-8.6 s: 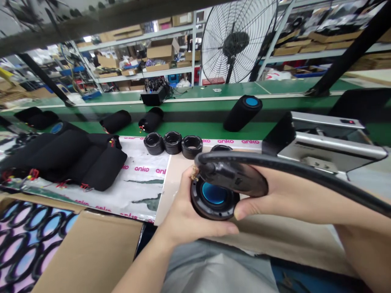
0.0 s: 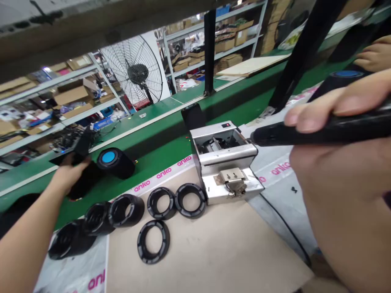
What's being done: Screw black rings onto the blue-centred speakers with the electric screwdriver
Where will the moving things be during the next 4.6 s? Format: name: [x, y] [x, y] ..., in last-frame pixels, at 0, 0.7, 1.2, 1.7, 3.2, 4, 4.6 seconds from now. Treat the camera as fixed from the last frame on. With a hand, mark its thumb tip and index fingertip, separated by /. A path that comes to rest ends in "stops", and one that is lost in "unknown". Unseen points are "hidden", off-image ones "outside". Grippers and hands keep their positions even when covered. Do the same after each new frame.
black electric screwdriver: hidden [243, 181] [154, 235] [143, 247] outside outside outside
black speaker with blue centre: [84, 181] [66, 200] stops
black speaker with blue centre: [116, 163] [105, 263] outside outside outside outside outside
black plastic ring: [153, 241] [153, 241] [153, 241] hidden outside outside outside

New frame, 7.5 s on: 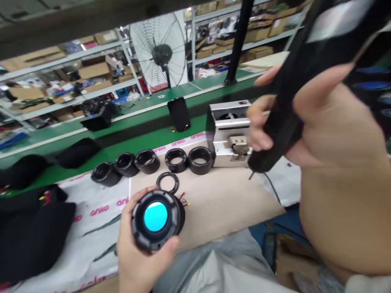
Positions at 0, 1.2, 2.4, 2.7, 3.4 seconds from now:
black electric screwdriver: [305, 77] [355, 38] [351, 36] [350, 36] [330, 67]
black speaker with blue centre: [158, 219] [219, 182] stops
black plastic ring: [156, 219] [219, 181] stops
left hand: [178, 224]/[145, 192] [241, 194]/[211, 159] [245, 198]/[205, 161] [243, 196]/[207, 161] [244, 198]/[211, 159]

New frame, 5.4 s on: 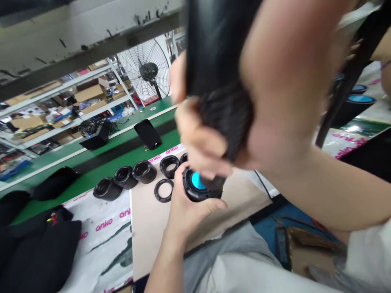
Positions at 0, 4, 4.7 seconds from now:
black electric screwdriver: [220, 73] [167, 116] hidden
black speaker with blue centre: [200, 183] [102, 168] [102, 168]
left hand: [232, 198]/[197, 169] [152, 230]/[114, 213] [157, 239]/[117, 213]

